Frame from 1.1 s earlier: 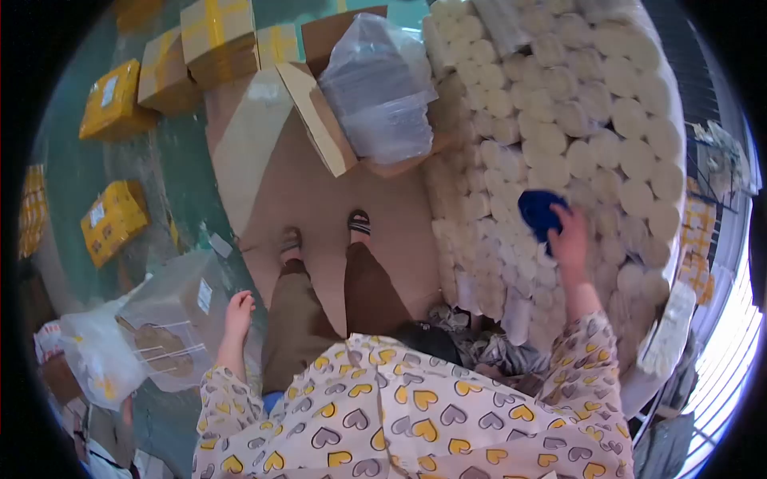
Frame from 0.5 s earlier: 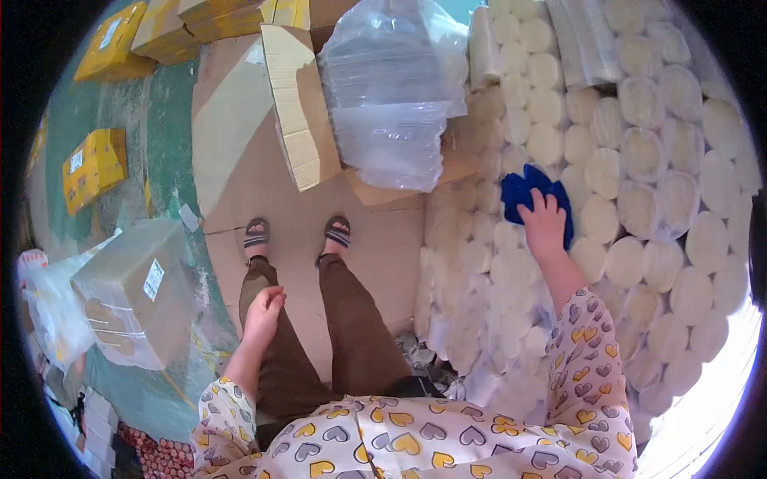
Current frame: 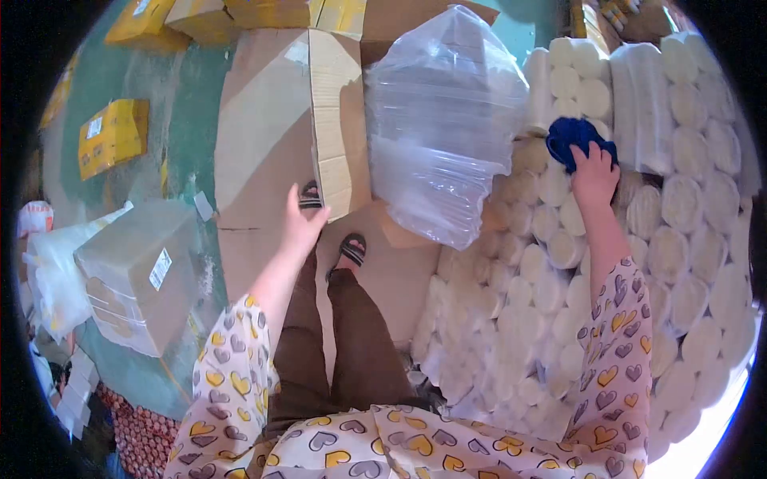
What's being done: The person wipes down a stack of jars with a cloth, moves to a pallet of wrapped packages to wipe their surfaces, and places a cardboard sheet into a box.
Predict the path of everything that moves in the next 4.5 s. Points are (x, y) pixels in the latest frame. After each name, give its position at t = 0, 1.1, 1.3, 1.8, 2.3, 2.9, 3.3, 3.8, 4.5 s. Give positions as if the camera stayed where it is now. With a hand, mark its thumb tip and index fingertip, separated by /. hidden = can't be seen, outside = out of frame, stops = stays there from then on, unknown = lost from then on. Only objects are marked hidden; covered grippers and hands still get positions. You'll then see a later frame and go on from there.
blue cloth: (579, 143) hidden (705, 86) (575, 187) (568, 66) (486, 147) (509, 104) (484, 265) (466, 281)
left hand: (321, 209)/(294, 188) (283, 226)/(275, 232) (281, 228)/(275, 233) (283, 232)/(278, 239) (280, 240)/(276, 245) (282, 243)/(279, 247) (278, 240)/(273, 240) (293, 246)/(279, 249) (230, 335)/(232, 334)

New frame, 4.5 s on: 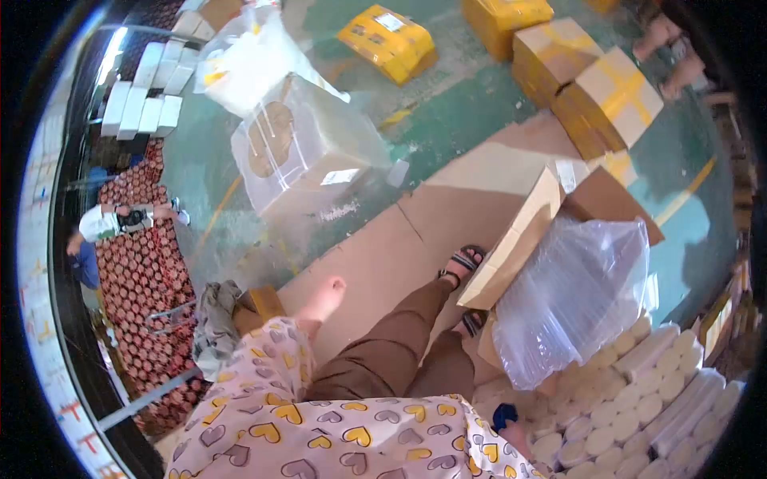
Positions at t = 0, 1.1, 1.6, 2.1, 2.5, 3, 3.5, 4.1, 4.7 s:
blue cloth: (505, 416) (496, 413) (371, 327) (483, 260) (560, 206) (548, 66) outside outside outside
left hand: (348, 286)/(346, 285) (302, 339)/(306, 331) (259, 284)/(264, 281) (276, 215)/(284, 214) (298, 126)/(305, 122) (319, 113)/(324, 118) (323, 18)/(327, 22) outside/(360, 2) outside
right hand: (498, 430)/(502, 422) (495, 423)/(502, 411) (384, 344)/(388, 319) (514, 323)/(520, 313) (569, 234)/(572, 225) (566, 114)/(572, 117) outside outside outside

